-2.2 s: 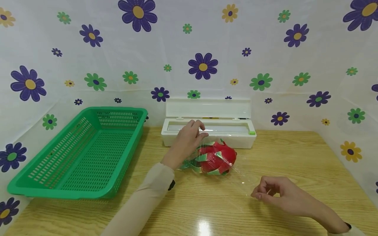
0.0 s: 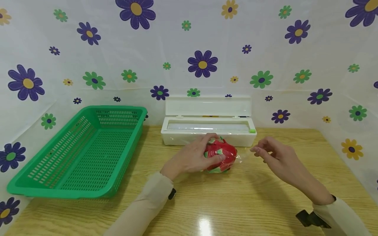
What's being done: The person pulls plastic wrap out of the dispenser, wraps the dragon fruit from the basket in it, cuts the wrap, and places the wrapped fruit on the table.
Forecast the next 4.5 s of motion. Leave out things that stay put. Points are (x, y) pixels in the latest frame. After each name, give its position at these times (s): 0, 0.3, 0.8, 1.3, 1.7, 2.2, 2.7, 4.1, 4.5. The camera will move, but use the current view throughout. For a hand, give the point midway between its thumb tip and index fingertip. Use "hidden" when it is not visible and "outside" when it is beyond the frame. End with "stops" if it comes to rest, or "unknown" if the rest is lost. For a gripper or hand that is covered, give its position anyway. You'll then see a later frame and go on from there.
left hand: (213, 145) (212, 146) (205, 147) (205, 149) (204, 146) (204, 142) (204, 144) (224, 127) (236, 123)
right hand: (246, 148) (244, 145) (239, 135) (224, 136) (217, 138) (224, 147) (231, 144) (238, 130) (239, 131)

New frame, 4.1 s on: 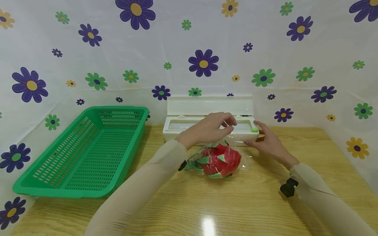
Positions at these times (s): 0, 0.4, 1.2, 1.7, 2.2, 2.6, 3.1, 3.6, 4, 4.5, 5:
small green cutter slider: (255, 130) (255, 130) (254, 130) (253, 130) (251, 130) (249, 130) (246, 130) (242, 130) (240, 130) stops
left hand: (225, 126) (238, 123) (244, 129) (242, 129) (242, 130) (240, 130) (237, 131) (233, 130) stops

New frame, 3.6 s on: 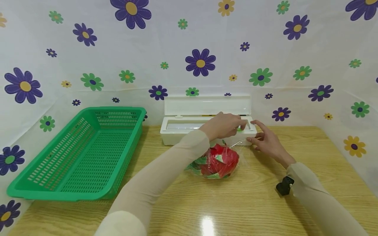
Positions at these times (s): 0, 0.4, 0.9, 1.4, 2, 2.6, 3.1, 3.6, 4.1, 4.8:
small green cutter slider: (239, 130) (237, 129) (236, 129) (235, 129) (234, 129) (230, 130) (227, 129) (226, 130) (225, 130) (222, 130)
left hand: (231, 130) (229, 130) (228, 130) (228, 130) (227, 131) (222, 131) (218, 130) (219, 130) (218, 130) (215, 130)

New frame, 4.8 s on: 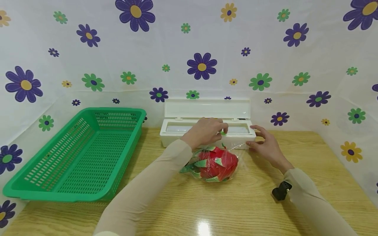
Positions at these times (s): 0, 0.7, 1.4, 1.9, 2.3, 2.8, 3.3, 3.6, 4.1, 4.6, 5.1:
small green cutter slider: (222, 133) (220, 133) (217, 133) (216, 132) (215, 133) (215, 132) (214, 133) stops
left hand: (215, 133) (213, 133) (211, 132) (210, 133) (209, 132) (209, 132) (208, 132) (208, 132) stops

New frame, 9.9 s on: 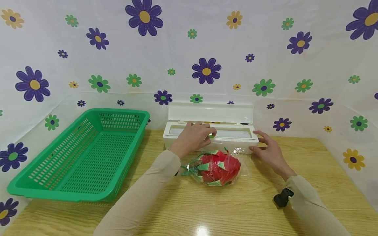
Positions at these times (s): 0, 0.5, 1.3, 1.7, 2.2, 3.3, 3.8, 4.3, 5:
small green cutter slider: (210, 136) (209, 136) (209, 136) (208, 136) (206, 135) (203, 135) (202, 135) stops
left hand: (205, 136) (204, 136) (204, 136) (203, 136) (200, 136) (198, 135) (197, 135) stops

